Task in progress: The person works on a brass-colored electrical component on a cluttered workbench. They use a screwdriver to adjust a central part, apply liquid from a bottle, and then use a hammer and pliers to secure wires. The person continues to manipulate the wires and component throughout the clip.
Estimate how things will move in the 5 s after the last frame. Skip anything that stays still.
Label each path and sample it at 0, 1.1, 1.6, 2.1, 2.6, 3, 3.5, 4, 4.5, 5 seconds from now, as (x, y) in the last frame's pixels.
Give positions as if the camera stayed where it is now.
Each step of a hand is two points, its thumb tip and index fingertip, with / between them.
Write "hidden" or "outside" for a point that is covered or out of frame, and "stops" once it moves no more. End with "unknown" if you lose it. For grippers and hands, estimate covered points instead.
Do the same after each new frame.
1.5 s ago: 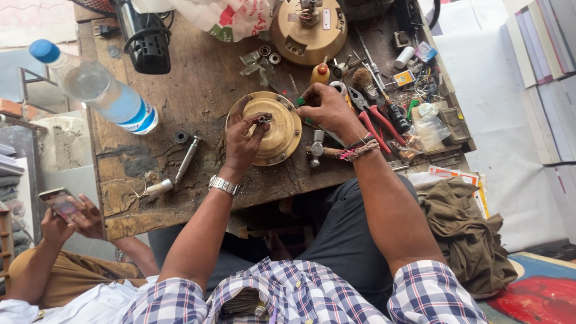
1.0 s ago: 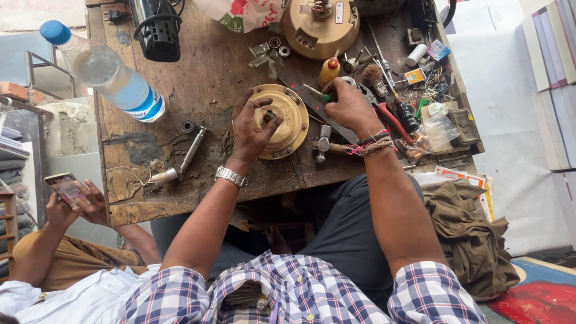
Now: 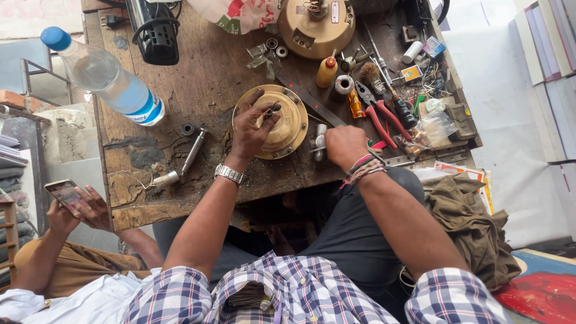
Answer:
small green-handled screwdriver: hidden hidden (343, 116) (345, 115) (360, 119) (353, 116) (345, 112) stops
wooden-handled ball-peen hammer: (331, 144) (325, 128) (325, 122) (327, 124) (341, 121) (324, 124) (327, 120) stops
left hand: (281, 114)/(279, 102) (273, 110)/(264, 101) (281, 109)/(264, 105) (280, 143)/(243, 110) (268, 112)/(270, 98) (270, 105)/(258, 93) (270, 137)/(241, 104) (270, 113)/(268, 101) (268, 113)/(260, 92) (270, 111)/(257, 103)
right hand: (332, 147)/(333, 142) (325, 110)/(316, 119) (328, 105)/(319, 114) (330, 108)/(321, 115) (347, 108)/(339, 114) (318, 111)/(313, 120) (328, 103)/(321, 112) (329, 103)/(322, 111) (326, 104)/(321, 113) (332, 104)/(326, 111)

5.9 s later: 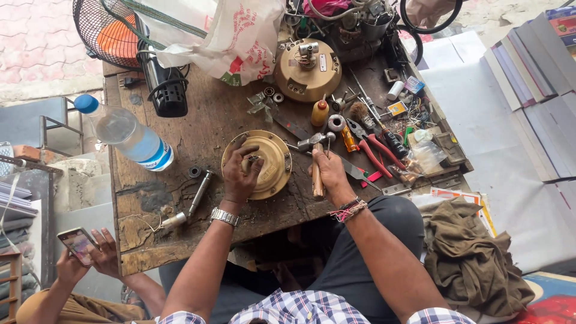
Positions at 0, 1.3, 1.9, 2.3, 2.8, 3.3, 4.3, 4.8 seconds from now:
brass-colored fan motor housing with wires: (256, 165) (257, 163) (293, 223) (262, 166) (260, 170) (259, 168) (257, 163) (256, 162)
small green-handled screwdriver: (328, 153) (311, 155) (325, 203) (335, 239) (325, 154) (315, 146) (307, 153) (286, 147)
wooden-handled ball-peen hammer: (317, 160) (336, 177) (334, 178) stops
left hand: (264, 156)/(254, 146) (278, 133)/(272, 140) (321, 208)/(315, 210) (281, 128)/(278, 141) (272, 127)/(271, 144) (272, 127)/(269, 144) (250, 126)/(260, 130) (256, 161)/(247, 151)
right hand: (313, 147)/(311, 155) (303, 157)/(308, 157) (259, 178)/(261, 183) (310, 238)/(313, 243) (318, 159)/(325, 155) (307, 148)/(315, 145) (300, 156)/(309, 151) (280, 155)/(283, 148)

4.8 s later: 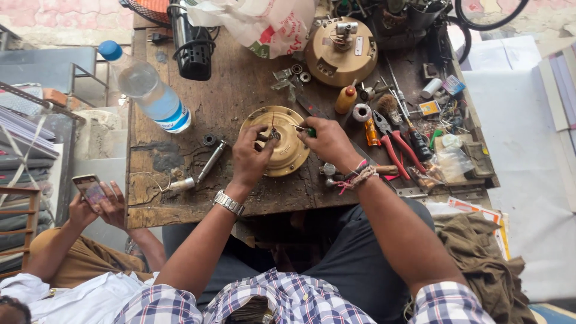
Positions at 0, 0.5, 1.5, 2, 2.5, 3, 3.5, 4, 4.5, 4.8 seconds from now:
small green-handled screwdriver: (308, 131) (305, 135) (316, 122) (314, 135) (304, 136) (296, 134) (294, 130) (293, 135) (293, 126) (295, 133)
left hand: (274, 139)/(267, 128) (266, 118)/(267, 129) (284, 125)/(275, 126) (288, 135)/(289, 127) (288, 113)/(286, 115) (286, 115)/(282, 115) stops
right hand: (300, 137)/(304, 130) (302, 140)/(306, 134) (311, 127)/(318, 119) (312, 141)/(317, 133) (301, 141)/(303, 133) (294, 135)/(295, 131) (297, 135)/(294, 129) (291, 132)/(294, 135) (302, 131)/(295, 124) (292, 133)/(287, 133)

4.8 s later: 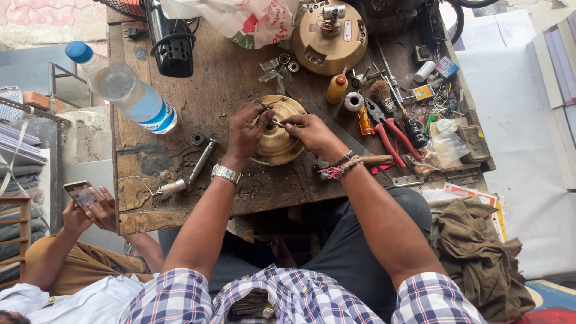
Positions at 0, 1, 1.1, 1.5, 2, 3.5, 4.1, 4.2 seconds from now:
small green-handled screwdriver: (286, 125) (283, 126) (283, 126) (287, 124) (293, 125) (284, 137) (312, 119) (308, 122)
right hand: (283, 125)/(278, 125) (285, 128)/(281, 120) (287, 126)/(281, 121) (292, 127)/(283, 121) (280, 122)/(284, 113) (276, 137)/(277, 127) (301, 129)/(305, 112) (298, 128)/(300, 114)

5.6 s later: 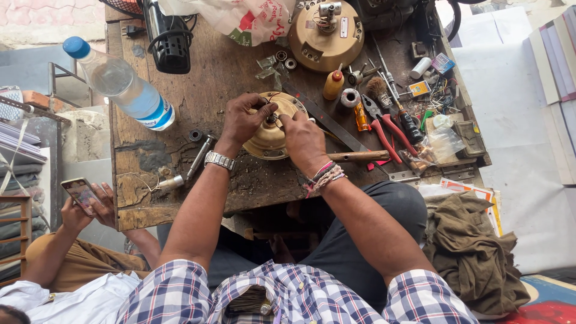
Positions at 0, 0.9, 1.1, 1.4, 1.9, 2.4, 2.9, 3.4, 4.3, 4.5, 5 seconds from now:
left hand: (278, 105)/(271, 106) (272, 108)/(268, 105) (272, 109)/(270, 105) (274, 115)/(272, 110) (272, 114)/(271, 110) (275, 112)/(271, 108) (280, 112)/(271, 109) (282, 116)/(274, 113) (280, 111)/(273, 108) stops
right hand: (289, 129)/(285, 118) (290, 119)/(277, 113) (275, 123)/(269, 120) (292, 115)/(277, 113) (283, 127)/(274, 119) (284, 127)/(273, 118) (273, 123)/(276, 113) (276, 132)/(280, 122) (273, 131)/(279, 118) stops

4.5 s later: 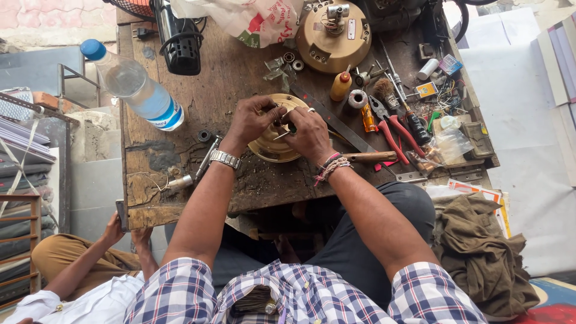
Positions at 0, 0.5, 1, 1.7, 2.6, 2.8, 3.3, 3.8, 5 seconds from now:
small green-handled screwdriver: (290, 131) (289, 132) (303, 122) (292, 131) (293, 124) stops
right hand: (280, 132)/(288, 120) (282, 131)/(284, 118) (290, 134)/(290, 128) (294, 133)/(293, 121) (293, 124)/(289, 118) (290, 125)/(291, 119) (294, 127)/(293, 119) (301, 128)/(297, 112) (298, 124)/(293, 117)

